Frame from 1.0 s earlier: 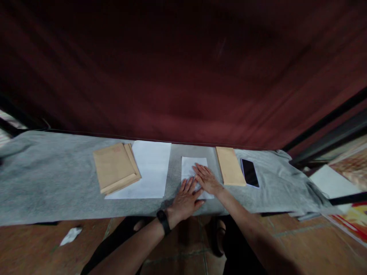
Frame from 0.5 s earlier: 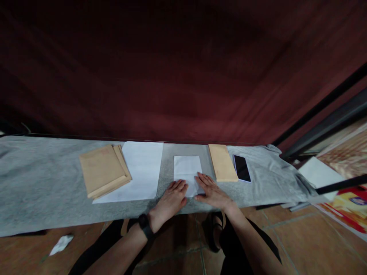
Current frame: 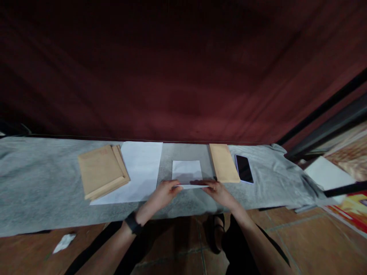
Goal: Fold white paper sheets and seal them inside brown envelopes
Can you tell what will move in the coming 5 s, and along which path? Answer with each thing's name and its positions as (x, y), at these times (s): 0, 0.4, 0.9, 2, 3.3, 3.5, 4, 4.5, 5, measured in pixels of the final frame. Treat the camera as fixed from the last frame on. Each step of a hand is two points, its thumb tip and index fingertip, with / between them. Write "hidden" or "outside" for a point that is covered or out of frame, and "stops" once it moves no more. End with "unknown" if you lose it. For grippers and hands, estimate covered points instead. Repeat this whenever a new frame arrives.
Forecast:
left hand: (181, 188)/(180, 193) (179, 185)/(179, 186) (177, 173)/(176, 176) (175, 172)/(177, 168) (188, 175)/(188, 167) (193, 177)/(189, 166) (187, 177)/(181, 165) (188, 178)/(185, 166) (189, 182)/(194, 172)
right hand: (203, 188)/(197, 186) (203, 185)/(203, 191) (202, 176)/(201, 180) (201, 172)/(203, 170) (190, 178)/(190, 167) (191, 178)/(189, 167) (197, 175)/(201, 165) (193, 183)/(193, 172) (197, 181)/(195, 171)

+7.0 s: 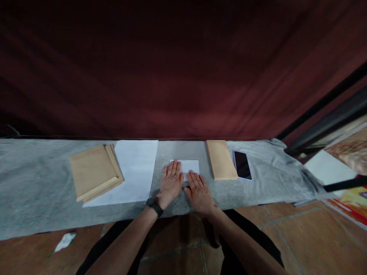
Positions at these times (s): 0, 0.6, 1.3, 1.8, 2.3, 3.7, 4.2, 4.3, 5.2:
left hand: (182, 175)/(180, 164) (197, 175)/(200, 170) (179, 175)/(176, 164) (174, 176)/(170, 166) (176, 175)/(174, 168) (174, 173)/(171, 155) (172, 173)/(174, 158) (172, 172)/(174, 158) (184, 181)/(177, 168)
right hand: (186, 188)/(187, 175) (183, 193)/(185, 180) (188, 186)/(187, 175) (185, 185)/(186, 173) (182, 186)/(182, 173) (200, 178)/(199, 174) (183, 180)/(183, 169) (183, 180)/(184, 169) (192, 178)/(194, 168)

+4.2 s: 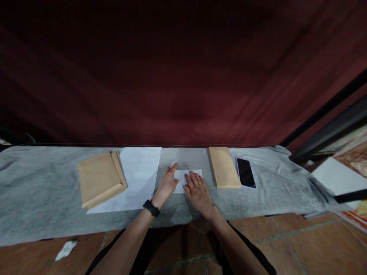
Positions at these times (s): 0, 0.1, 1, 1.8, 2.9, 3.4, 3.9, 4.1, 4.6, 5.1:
left hand: (175, 180)/(176, 165) (175, 179)/(177, 165) (186, 188)/(180, 175) (197, 209)/(193, 190) (182, 189)/(183, 178) (187, 188)/(184, 174) (190, 193)/(189, 180) (192, 200)/(192, 185) (189, 202)/(191, 188) (191, 210)/(187, 190)
right hand: (186, 187)/(186, 176) (186, 187)/(187, 176) (195, 185)/(197, 175) (192, 186)/(192, 175) (204, 183)/(202, 174) (192, 186)/(192, 175) (195, 184)/(196, 173) (195, 185)/(196, 173) (187, 195)/(185, 181) (193, 205)/(188, 192)

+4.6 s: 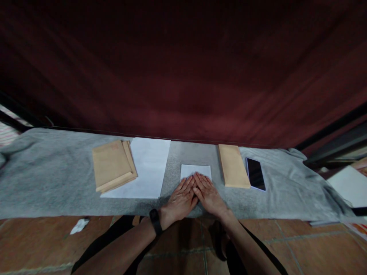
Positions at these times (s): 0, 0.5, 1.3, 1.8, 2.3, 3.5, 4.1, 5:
left hand: (197, 198)/(199, 183) (198, 205)/(195, 185) (199, 182)/(196, 170) (185, 174)/(185, 163) (184, 171)/(182, 160) (191, 191)/(199, 185) (198, 188)/(199, 175) (194, 192)/(194, 178)
right hand: (195, 190)/(194, 176) (201, 200)/(196, 187) (207, 178)/(202, 174) (210, 178)/(211, 171) (210, 179)/(210, 176) (207, 194)/(197, 182) (203, 185)/(200, 176) (201, 188)/(203, 174)

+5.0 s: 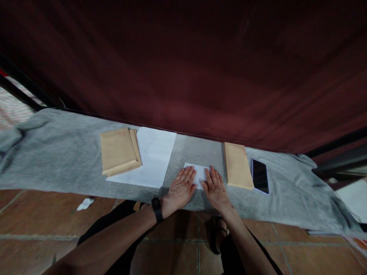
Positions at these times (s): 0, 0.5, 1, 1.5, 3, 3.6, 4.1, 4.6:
left hand: (196, 186)/(197, 172) (201, 208)/(204, 187) (201, 209)/(202, 190) (196, 204)/(200, 186) (195, 179)/(195, 167) (190, 174)/(193, 164) (199, 188)/(201, 175) (195, 189)/(200, 175)
right hand: (203, 183)/(206, 170) (207, 185)/(208, 172) (200, 190)/(199, 175) (202, 193)/(204, 177) (202, 182)/(205, 170) (210, 178)/(210, 168) (208, 179)/(208, 168) (196, 189)/(198, 175)

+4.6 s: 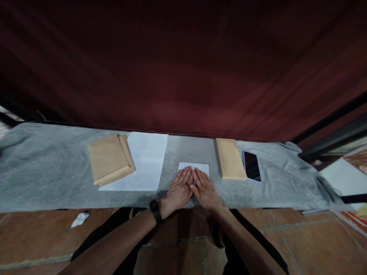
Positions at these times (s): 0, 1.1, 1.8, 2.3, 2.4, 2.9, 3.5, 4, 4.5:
folded white paper sheet: (194, 174) (194, 174) (193, 176) (194, 175) (194, 174) (194, 174) (196, 174) (195, 174) (199, 163)
left hand: (191, 187)/(195, 172) (198, 204)/(194, 185) (196, 194)/(194, 180) (193, 180)/(194, 168) (194, 180)/(194, 167) (197, 181)/(195, 167) (192, 178)/(191, 165) (183, 169)/(188, 160) (184, 171)/(189, 171)
right hand: (192, 187)/(193, 172) (197, 180)/(200, 168) (199, 181)/(200, 170) (197, 178)/(192, 168) (198, 179)/(193, 168) (203, 179)/(204, 169) (201, 180)/(201, 168) (206, 172)/(203, 162) (213, 171)/(207, 170)

